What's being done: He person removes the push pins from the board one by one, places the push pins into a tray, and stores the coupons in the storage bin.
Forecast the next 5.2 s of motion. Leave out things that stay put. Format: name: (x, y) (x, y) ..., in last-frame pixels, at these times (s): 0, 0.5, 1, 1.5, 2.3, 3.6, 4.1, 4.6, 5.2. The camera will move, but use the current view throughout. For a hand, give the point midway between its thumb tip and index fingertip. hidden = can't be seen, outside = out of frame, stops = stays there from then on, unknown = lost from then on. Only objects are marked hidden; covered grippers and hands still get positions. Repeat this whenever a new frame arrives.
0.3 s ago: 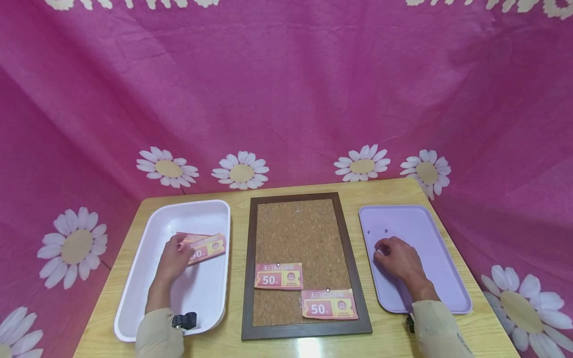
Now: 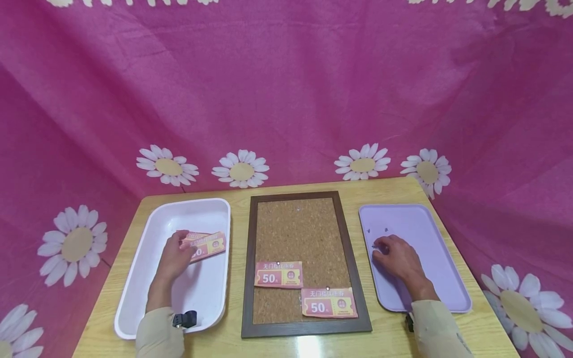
left hand: (199, 236) (205, 235) (217, 237) (226, 237) (237, 238) (261, 247) (269, 252) (269, 255) (272, 259)
right hand: (376, 245) (370, 244) (364, 240) (356, 237) (336, 240) (311, 249) (302, 255) (295, 257) (290, 258)

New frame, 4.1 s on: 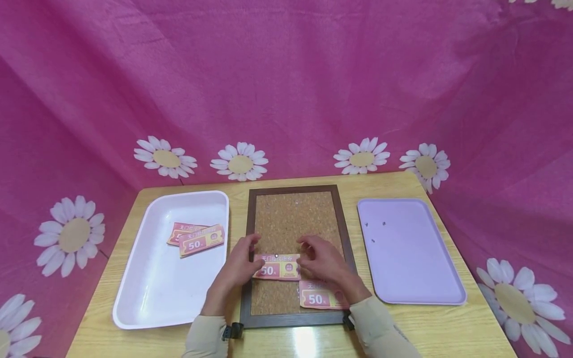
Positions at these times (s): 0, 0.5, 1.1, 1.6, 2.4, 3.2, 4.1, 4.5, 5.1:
left hand: (267, 245) (267, 248) (270, 252) (272, 258) stops
right hand: (300, 248) (294, 251) (288, 251) (285, 251) stops

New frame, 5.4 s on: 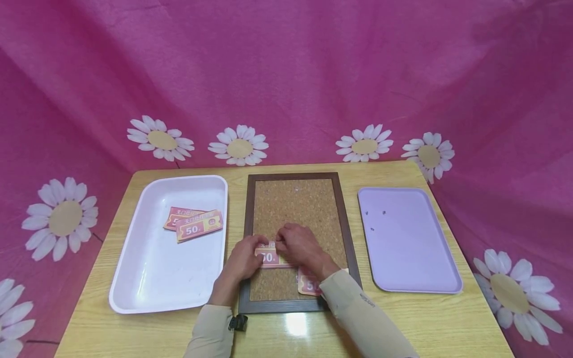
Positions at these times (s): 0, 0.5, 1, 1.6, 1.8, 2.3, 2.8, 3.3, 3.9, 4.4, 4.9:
pink and yellow coupon: (276, 256) (274, 252) (273, 250) (269, 244) (267, 241) (255, 234) (242, 231) (230, 230) (211, 228) (197, 229) (190, 226)
small metal push pin: hidden hidden hidden (293, 238) (294, 237) (298, 237) (303, 237) (311, 236) (321, 238) (329, 241) (337, 241)
left hand: (269, 246) (269, 244) (267, 240) (262, 235) (260, 232) (249, 228) (235, 226) (223, 225) (204, 224) (190, 225) (185, 221)
right hand: (283, 240) (287, 238) (294, 238) (297, 236) (298, 235) (303, 236) (308, 236) (315, 235) (325, 237) (333, 240) (341, 240)

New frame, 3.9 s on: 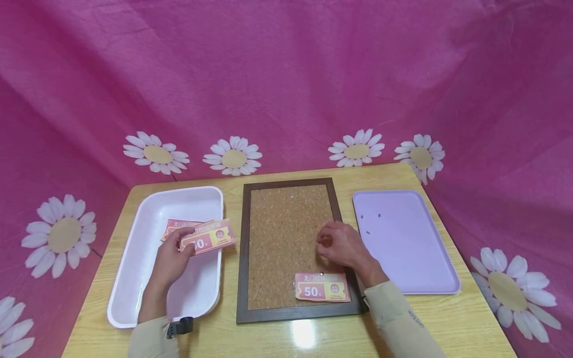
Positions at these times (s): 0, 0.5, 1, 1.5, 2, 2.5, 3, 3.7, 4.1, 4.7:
pink and yellow coupon: (208, 238) (194, 239) (187, 237) (187, 228) (191, 231) (193, 234) (195, 236) (196, 236) (196, 236) (196, 240)
small metal push pin: (317, 243) (325, 245) (333, 245) (341, 243) (353, 242) (365, 239) (374, 234) stops
left hand: (201, 234) (187, 235) (181, 231) (181, 225) (187, 227) (189, 230) (190, 232) (192, 232) (192, 231) (187, 230)
right hand: (321, 241) (329, 245) (336, 244) (344, 241) (356, 240) (368, 237) (376, 234) (376, 231) (373, 228) (369, 230)

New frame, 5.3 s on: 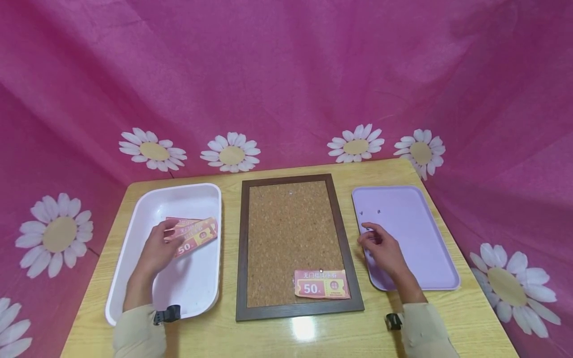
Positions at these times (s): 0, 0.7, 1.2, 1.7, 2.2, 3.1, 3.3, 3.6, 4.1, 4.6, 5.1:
left hand: (188, 226) (199, 228) (209, 229) (223, 229) (239, 232) (276, 247) (283, 252) (293, 258) (304, 266) (306, 273) (307, 275)
right hand: (361, 230) (349, 237) (344, 242) (337, 251) (331, 256) (327, 266) stops

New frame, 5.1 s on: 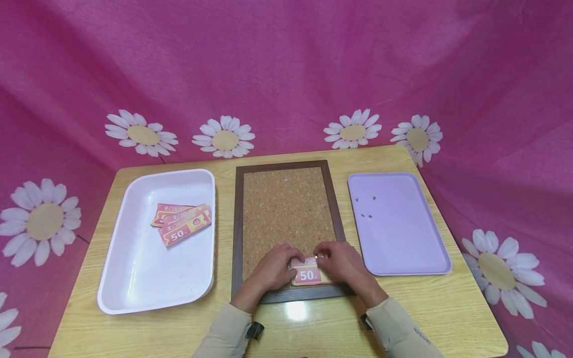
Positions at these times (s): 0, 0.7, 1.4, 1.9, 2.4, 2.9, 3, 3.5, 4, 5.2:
pink and yellow coupon: (316, 271) (316, 271) (316, 271) (316, 271) (316, 271) (315, 269) (314, 267) (311, 263) (298, 255) (267, 239)
small metal push pin: (316, 257) (316, 257) (316, 257) (317, 256) hidden hidden hidden (323, 250) (330, 247) (350, 241)
left hand: (302, 262) (303, 262) (303, 263) (302, 263) (303, 262) (302, 259) (301, 258) (298, 253) (285, 247) (252, 233)
right hand: (320, 254) (320, 255) (320, 255) (321, 255) (321, 255) (322, 252) (322, 252) (326, 249) (333, 247) (352, 240)

